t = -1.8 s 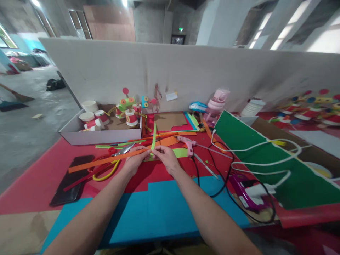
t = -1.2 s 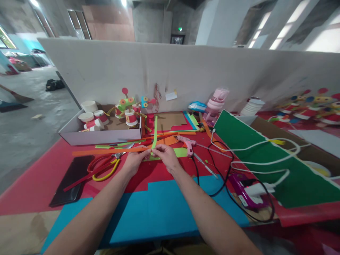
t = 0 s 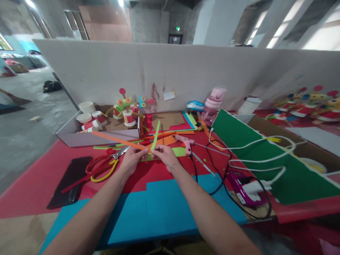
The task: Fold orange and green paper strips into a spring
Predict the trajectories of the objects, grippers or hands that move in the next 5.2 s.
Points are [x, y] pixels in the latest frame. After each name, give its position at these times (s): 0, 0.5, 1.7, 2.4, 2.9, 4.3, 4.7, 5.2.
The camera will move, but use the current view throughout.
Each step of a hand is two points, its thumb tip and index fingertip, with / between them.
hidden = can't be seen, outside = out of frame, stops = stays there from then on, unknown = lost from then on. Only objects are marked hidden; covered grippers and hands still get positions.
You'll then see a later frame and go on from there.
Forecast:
joined orange and green paper strips: [152, 149] [153, 150] [160, 143] [159, 145] [158, 144] [151, 150] stops
yellow-handled scissors: [114, 162] [114, 162] [117, 159] [120, 149] [117, 151] stops
left hand: [149, 149]/[147, 152] [146, 146]/[144, 150] [122, 145]/[124, 142] [110, 150]/[115, 145] [150, 146]/[149, 150] [152, 150]/[149, 152] stops
right hand: [150, 150]/[153, 151] [151, 150]/[155, 152] [159, 143]/[162, 145] [157, 144]/[161, 146] [157, 144]/[159, 145] [155, 147]/[156, 148] [152, 150]/[153, 149] [151, 148]/[151, 150]

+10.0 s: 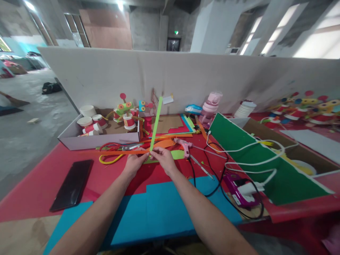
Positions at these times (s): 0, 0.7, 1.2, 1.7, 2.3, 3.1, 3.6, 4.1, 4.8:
joined orange and green paper strips: [151, 151] [152, 152] [154, 150] [151, 151] [152, 158] [146, 151] [151, 151] [163, 147] [161, 144]
left hand: [150, 153]/[148, 156] [150, 153]/[148, 156] [148, 150]/[146, 154] [152, 152]/[149, 157] [154, 161]/[151, 162] [148, 152]/[146, 155] [150, 152]/[148, 154] [131, 141]/[131, 142] [139, 146]/[138, 143]
right hand: [150, 152]/[151, 152] [150, 152]/[152, 153] [152, 151]/[154, 152] [151, 152]/[153, 152] [168, 140]/[170, 144] [164, 146]/[165, 142] [150, 151]/[152, 153] [161, 147]/[165, 149] [161, 143]/[164, 145]

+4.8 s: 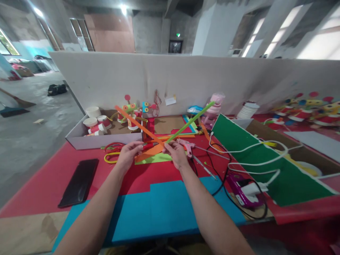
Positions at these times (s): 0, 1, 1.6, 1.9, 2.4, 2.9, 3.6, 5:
joined orange and green paper strips: [165, 144] [153, 151] [153, 151] [152, 152] [154, 151] [152, 150] [154, 153] [153, 155]
left hand: [143, 146]/[142, 143] [154, 152]/[151, 154] [155, 152]/[151, 155] [155, 153]/[151, 155] [154, 151]/[153, 153] [153, 152]/[151, 155] [155, 153]/[152, 157] [155, 156]/[151, 158]
right hand: [165, 143]/[167, 145] [156, 150]/[158, 152] [155, 151]/[155, 152] [154, 152]/[155, 152] [155, 150]/[156, 151] [154, 150]/[155, 151] [154, 153]/[157, 153] [158, 147]/[160, 152]

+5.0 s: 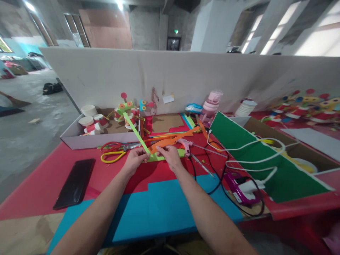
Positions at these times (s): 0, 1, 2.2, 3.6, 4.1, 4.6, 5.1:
right hand: [156, 146]/[157, 151] [150, 152]/[153, 152] [152, 151]/[152, 151] [151, 150]/[152, 151] [149, 153]/[153, 152] stops

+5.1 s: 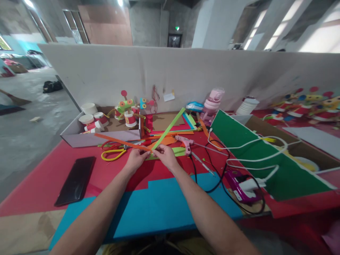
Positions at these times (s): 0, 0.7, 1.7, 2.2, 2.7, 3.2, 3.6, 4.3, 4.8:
joined orange and green paper strips: [152, 150] [151, 149] [153, 143] stops
left hand: [153, 152]/[150, 155] [154, 152]/[150, 155] [153, 145]/[153, 146] stops
right hand: [151, 151]/[154, 151] [151, 150]/[153, 152] [154, 142]/[156, 143] stops

